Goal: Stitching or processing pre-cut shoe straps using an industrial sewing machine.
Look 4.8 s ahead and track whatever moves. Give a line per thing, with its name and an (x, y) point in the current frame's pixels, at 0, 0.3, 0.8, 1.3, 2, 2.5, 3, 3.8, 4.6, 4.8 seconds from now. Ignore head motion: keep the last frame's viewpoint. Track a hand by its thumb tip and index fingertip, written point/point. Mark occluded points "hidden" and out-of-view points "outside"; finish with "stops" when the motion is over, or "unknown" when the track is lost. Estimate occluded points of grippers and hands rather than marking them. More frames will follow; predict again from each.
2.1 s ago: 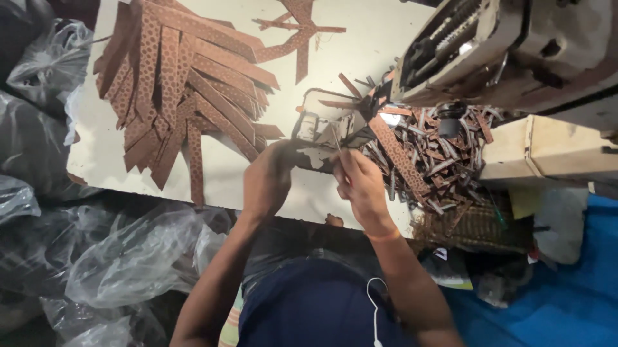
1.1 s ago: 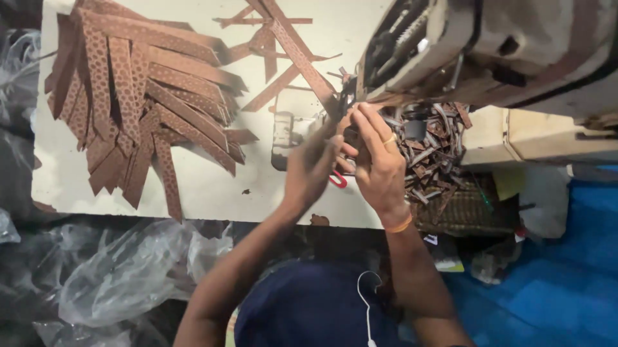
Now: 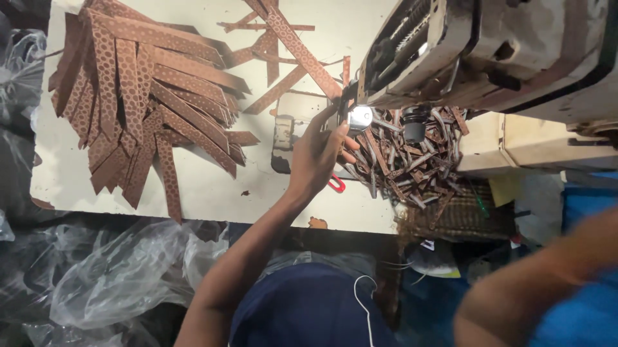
red thread snips: (334, 182) (334, 182) (334, 182) (334, 182) (318, 171) (314, 199) (313, 206) stops
brown patterned strap: (300, 50) (307, 48) (310, 27) (293, 89) stops
thin folded brown strip: (346, 77) (350, 90) (339, 63) (384, 151) (305, 195) (306, 188) stops
left hand: (343, 128)/(337, 104) (338, 122)/(337, 105) (324, 55)/(329, 72) (332, 176)/(338, 170) (278, 216)/(287, 195) (281, 221)/(289, 200) stops

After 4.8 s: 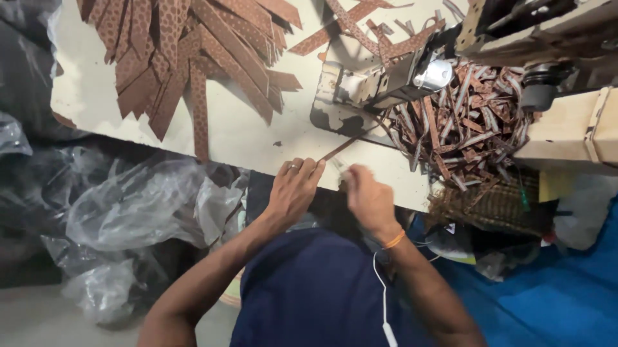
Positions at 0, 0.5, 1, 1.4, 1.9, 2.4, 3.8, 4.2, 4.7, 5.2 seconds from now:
red thread snips: (343, 172) (370, 144) (377, 155) stops
thin folded brown strip: (340, 148) (331, 148) (326, 168) (339, 158) (348, 140) (348, 148) (366, 180) (365, 180) (373, 182) (372, 175)
brown patterned strap: hidden hidden hidden hidden (388, 195) (393, 192) (378, 220) (378, 219) (379, 213) (384, 215)
left hand: (310, 183)/(320, 160) (303, 174)/(312, 158) (281, 153)/(285, 142) outside (340, 157)/(342, 150) (348, 157)/(350, 151) (361, 199)/(356, 193) (362, 199)/(357, 194) (365, 200)/(368, 191) (368, 197)/(365, 186)
right hand: (351, 173)/(356, 167) (369, 155)/(373, 149) (328, 155)/(325, 148) (345, 165)/(341, 156) (350, 174)/(357, 151) (354, 186)/(356, 169) (380, 171)/(383, 166) (380, 172)/(385, 166) (388, 167)/(403, 163) (391, 164)/(402, 158)

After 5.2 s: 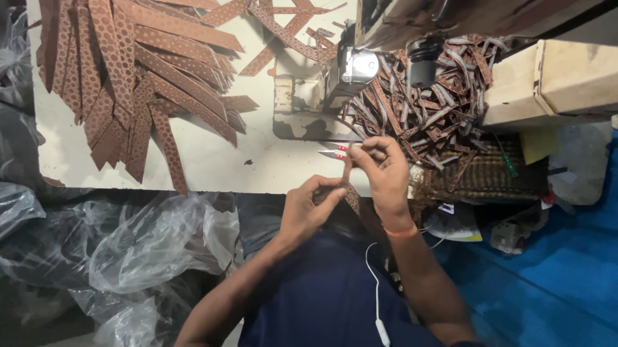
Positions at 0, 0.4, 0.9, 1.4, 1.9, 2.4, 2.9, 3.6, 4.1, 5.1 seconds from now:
red thread snips: (339, 151) (339, 151) (339, 151) (339, 151) (339, 151) (339, 151) (339, 151) (337, 149) (336, 147) (324, 143)
thin folded brown strip: (347, 170) (342, 145) (334, 120) (333, 119) (330, 114) (336, 106) (277, 55) (277, 55) (237, 57) hidden
brown patterned strap: (361, 207) (360, 172) (365, 104) (363, 98) (365, 97) (369, 90) (324, 128) (361, 125) (372, 114) (381, 100)
left hand: (341, 192)/(338, 182) (340, 152)/(327, 125) (342, 75)/(333, 61) (340, 72)/(332, 66) (336, 67)/(333, 55) (336, 66)/(330, 40) (327, 67)/(331, 43) (334, 82)/(331, 57) (286, 73)/(284, 72) (310, 27)/(313, 13)
right hand: (357, 155)/(367, 148) (343, 177)/(350, 146) (347, 98)/(354, 69) (349, 95)/(345, 54) (339, 78)/(346, 56) (346, 75)/(354, 43) (373, 74)/(389, 53) (333, 157)/(334, 144) (339, 149)/(331, 149) (323, 131)/(330, 112)

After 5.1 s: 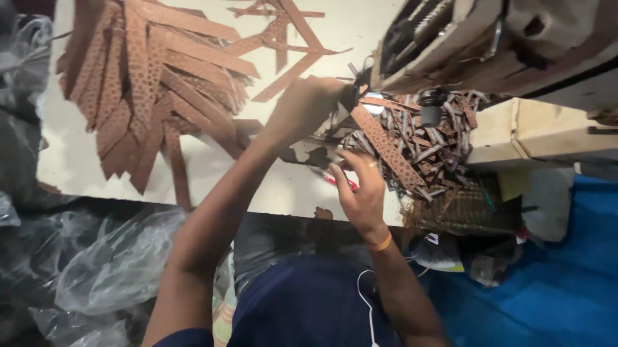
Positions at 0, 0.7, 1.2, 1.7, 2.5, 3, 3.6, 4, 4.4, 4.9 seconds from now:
red thread snips: (336, 179) (336, 185) (336, 185) (336, 185) (336, 185) (316, 188) (310, 197) (312, 202) (306, 203) (319, 196)
brown patterned strap: (386, 147) (308, 49) (317, 46) (307, 20) (304, 96) stops
thin folded brown strip: hidden (347, 68) (355, 66) (334, 58) (393, 157) (315, 214) (315, 180) stops
left hand: (333, 84)/(336, 74) (346, 121)/(343, 94) (349, 120)/(346, 94) (333, 45)/(336, 53) (379, 191)/(380, 181) (297, 211)/(296, 205) (297, 194)/(291, 193) stops
right hand: (333, 169)/(340, 153) (362, 144)/(365, 105) (577, 152)/(593, 131) outside (423, 168)/(430, 156) (327, 201)/(323, 194) (322, 204)/(325, 201) (319, 201)/(322, 199) stops

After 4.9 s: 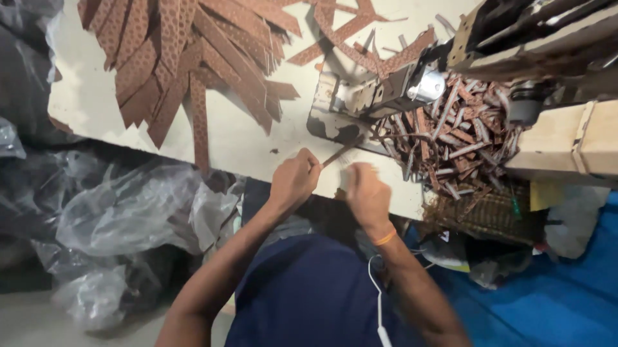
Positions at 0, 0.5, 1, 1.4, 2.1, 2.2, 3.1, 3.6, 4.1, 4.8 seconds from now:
red thread snips: (348, 172) (378, 159) (390, 168) stops
thin folded brown strip: (339, 153) (341, 154) (318, 171) (341, 156) (354, 152) (354, 165) (369, 168) (372, 184) stops
brown patterned strap: hidden hidden hidden hidden outside (358, 145) (377, 199) (380, 225) stops
left hand: (320, 168)/(312, 167) (320, 167)/(313, 167) (319, 173)/(314, 171) outside (230, 13)/outside (314, 126)/(318, 111) (362, 177)/(370, 168) (369, 207)/(368, 195) (366, 207)/(366, 194) (369, 209)/(361, 202)
right hand: (348, 175)/(352, 173) (375, 164)/(379, 164) (334, 177)/(329, 164) (345, 172)/(337, 167) (355, 170)/(351, 162) (358, 172)/(353, 163) (388, 204)/(380, 190) (382, 188)/(380, 182) (377, 186)/(383, 178) (387, 174)/(403, 168)

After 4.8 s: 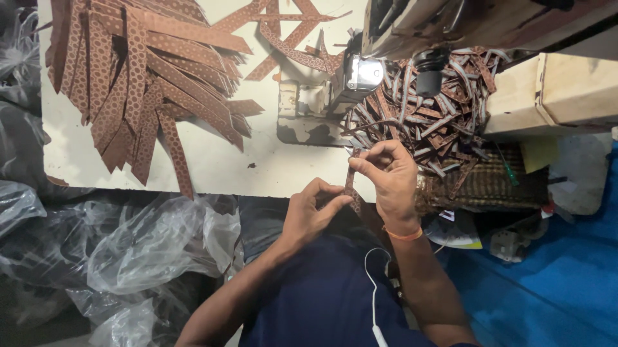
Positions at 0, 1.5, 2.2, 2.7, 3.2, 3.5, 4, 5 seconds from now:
red thread snips: (352, 151) (352, 151) (352, 151) (359, 151) (361, 152) (368, 157) (332, 119) (350, 140)
thin folded brown strip: (350, 177) (342, 104) (341, 107) (281, 76) (296, 78) (301, 58) (276, 64) hidden
brown patterned strap: (365, 212) (370, 83) (371, 85) (373, 118) (373, 114) (373, 114) (373, 114) (289, 6)
left hand: (346, 199)/(339, 193) (348, 69)/(337, 51) (345, 69)/(338, 31) (351, 95)/(342, 69) (317, 86)/(298, 59) (287, 88)/(292, 74) (269, 105)/(274, 87) (337, 101)/(337, 70)
right hand: (355, 161)/(370, 151) (350, 83)/(360, 59) (351, 75)/(358, 52) (371, 152)/(378, 143) (365, 158)/(367, 152) (364, 155)/(353, 158) (335, 100)/(321, 114) (365, 114)/(354, 70)

